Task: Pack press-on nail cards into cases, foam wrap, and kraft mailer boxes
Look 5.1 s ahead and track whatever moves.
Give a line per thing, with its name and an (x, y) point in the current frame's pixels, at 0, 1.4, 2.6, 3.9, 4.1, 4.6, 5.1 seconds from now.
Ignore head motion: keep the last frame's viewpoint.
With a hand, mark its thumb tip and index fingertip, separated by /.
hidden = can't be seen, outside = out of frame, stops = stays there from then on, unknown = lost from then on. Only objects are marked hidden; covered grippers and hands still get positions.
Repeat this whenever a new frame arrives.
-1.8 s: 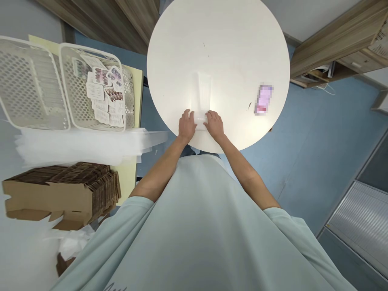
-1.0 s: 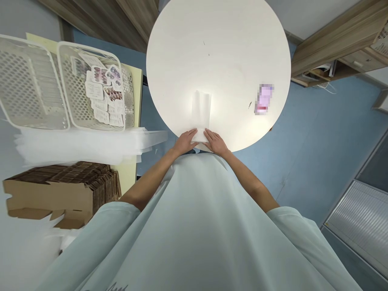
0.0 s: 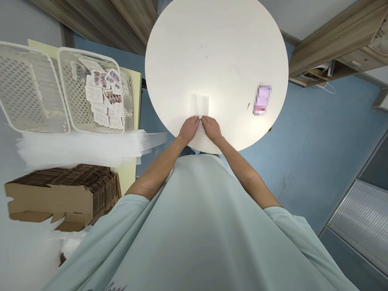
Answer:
white foam-wrapped nail case: (199, 113) (198, 118) (171, 111) stops
left hand: (196, 124)/(201, 117) (198, 123)/(190, 117) (168, 117)/(165, 113) (140, 173)/(139, 165) (129, 179)/(126, 171) (97, 205)/(93, 200) (89, 205)/(96, 198)
right hand: (204, 122)/(199, 119) (204, 119)/(202, 113) (175, 119)/(178, 118) (175, 141)/(176, 141) (165, 147)/(167, 146) (110, 186)/(116, 184) (103, 206)/(97, 200)

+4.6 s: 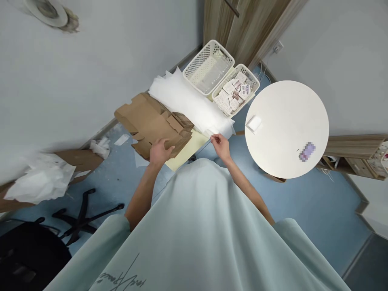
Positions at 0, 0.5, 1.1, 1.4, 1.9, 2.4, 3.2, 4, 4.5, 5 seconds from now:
kraft mailer box: (150, 124) (147, 125) (140, 125) (147, 113) (259, 123) (282, 133) (270, 140) stops
left hand: (173, 146)/(170, 142) (167, 143)/(171, 142) (148, 135)/(154, 130) (141, 130)/(151, 115) (245, 138)/(261, 136) (265, 146)/(271, 148) (255, 149)/(256, 146) (251, 149)/(254, 147) stops
right hand: (211, 137)/(210, 139) (183, 149)/(179, 143) (180, 150)/(178, 147) (193, 122)/(194, 118) (281, 136)/(279, 127) (288, 150)/(285, 147) (268, 152)/(266, 147) (273, 157)/(275, 154) (275, 143)/(280, 139) (273, 145)/(277, 140)

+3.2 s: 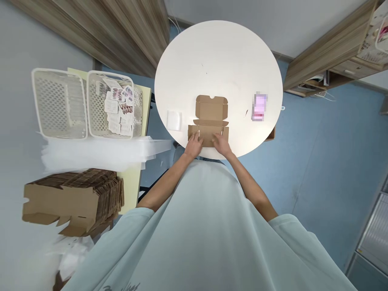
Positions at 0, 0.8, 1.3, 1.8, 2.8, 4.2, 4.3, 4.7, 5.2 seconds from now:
left hand: (200, 144)/(203, 138) (198, 145)/(202, 139) (195, 145)/(201, 140) (195, 145)/(200, 141) (190, 136)/(185, 130) (198, 138)/(198, 139) stops
right hand: (214, 140)/(212, 134) (224, 140)/(228, 133) (216, 125)/(221, 114) (217, 126)/(221, 117) (210, 143)/(218, 122) (217, 141)/(221, 126) (225, 136)/(229, 127) (230, 136)/(229, 138) (222, 135)/(222, 137)

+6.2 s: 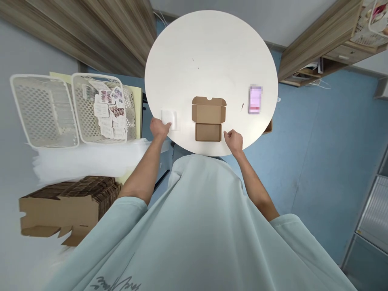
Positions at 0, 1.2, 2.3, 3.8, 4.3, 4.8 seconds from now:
white foam-wrapped nail case: (169, 120) (207, 130) (209, 133) hidden hidden hidden
kraft mailer box: (209, 120) (209, 120) (211, 121) (211, 127) (210, 130) (210, 132)
left hand: (169, 125)/(161, 120) (206, 132)/(200, 130) (197, 118)/(191, 110) (199, 136)/(197, 124) (196, 141)/(198, 136) (196, 140)/(200, 140)
right hand: (225, 132)/(227, 137) (211, 131)/(212, 135) (225, 119)/(227, 119) (221, 138)/(223, 127) (222, 142)/(220, 138) (220, 142)/(217, 140)

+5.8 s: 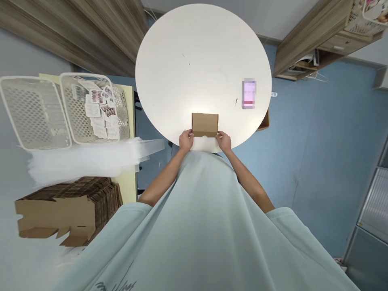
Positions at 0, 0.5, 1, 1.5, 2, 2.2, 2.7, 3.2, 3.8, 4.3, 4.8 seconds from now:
kraft mailer box: (205, 124) (205, 124) (204, 123) (203, 122) (203, 122) (203, 122) (203, 127) (203, 125) (204, 126) (206, 136) (206, 145)
left hand: (191, 135)/(193, 130) (192, 134)/(194, 131) (191, 134)/(193, 133) (191, 133)/(192, 132) (191, 132)/(193, 132) (191, 133)/(192, 128) (190, 128)/(190, 129) (192, 124)/(191, 121) (191, 126)/(191, 123) (197, 144)/(194, 141) (194, 149)/(190, 149)
right hand: (218, 136)/(217, 132) (217, 135)/(215, 132) (216, 134)/(213, 133) (215, 132)/(213, 133) (216, 133)/(214, 130) (215, 133)/(215, 126) (216, 126)/(215, 129) (216, 124)/(215, 120) (216, 124)/(215, 122) (215, 141)/(216, 141) (216, 152)/(220, 150)

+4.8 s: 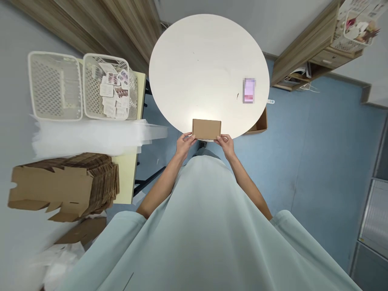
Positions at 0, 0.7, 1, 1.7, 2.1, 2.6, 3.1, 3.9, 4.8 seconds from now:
kraft mailer box: (207, 129) (229, 161) (263, 158) (316, 136) (327, 107) (315, 88) (293, 90) (269, 99) (271, 97)
left hand: (195, 133)/(192, 134) (213, 156)/(209, 154) (234, 153)/(228, 150) (270, 139)/(264, 138) (276, 124)/(274, 122) (284, 116)/(279, 114) (275, 110)/(272, 110) (257, 117)/(256, 117) (270, 113)/(269, 112)
right hand: (217, 134)/(220, 137) (237, 160)/(239, 159) (258, 159)/(256, 158) (296, 144)/(289, 145) (304, 126)/(297, 129) (287, 114)/(289, 115) (274, 113)/(275, 112) (258, 114)/(259, 114) unknown

